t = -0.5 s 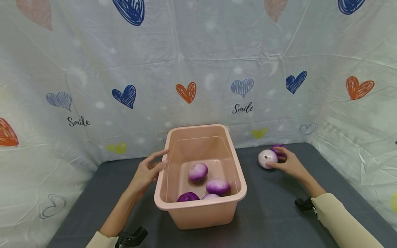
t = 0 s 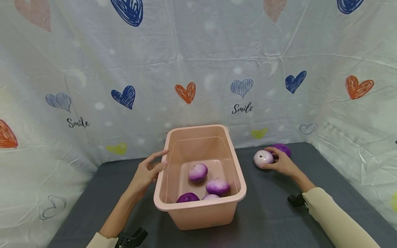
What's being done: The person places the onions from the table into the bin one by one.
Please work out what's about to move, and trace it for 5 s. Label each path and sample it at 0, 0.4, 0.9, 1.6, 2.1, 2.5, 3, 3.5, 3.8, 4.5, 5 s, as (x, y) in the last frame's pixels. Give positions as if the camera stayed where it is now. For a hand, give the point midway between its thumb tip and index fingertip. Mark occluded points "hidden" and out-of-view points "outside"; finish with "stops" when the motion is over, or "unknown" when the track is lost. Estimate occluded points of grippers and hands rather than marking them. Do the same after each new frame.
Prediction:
pale purple-white onion: (264, 159) (264, 160) (270, 155) (272, 143) (263, 136) (250, 132) (237, 134) (227, 138) (206, 169) stops
right hand: (249, 157) (249, 157) (256, 152) (259, 141) (250, 135) (238, 131) (225, 133) (216, 137) (218, 137) (252, 142) (275, 147)

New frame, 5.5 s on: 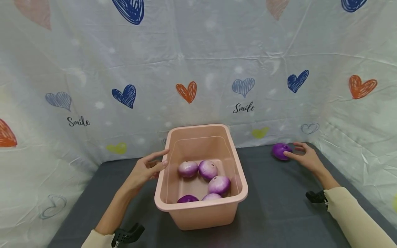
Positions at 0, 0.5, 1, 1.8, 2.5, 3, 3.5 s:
dark purple onion: (282, 152) (282, 151) (282, 152) (284, 149) (270, 140) (250, 134) (227, 134)
right hand: (275, 147) (272, 146) (268, 149) (270, 146) (258, 138) (240, 132) (221, 132)

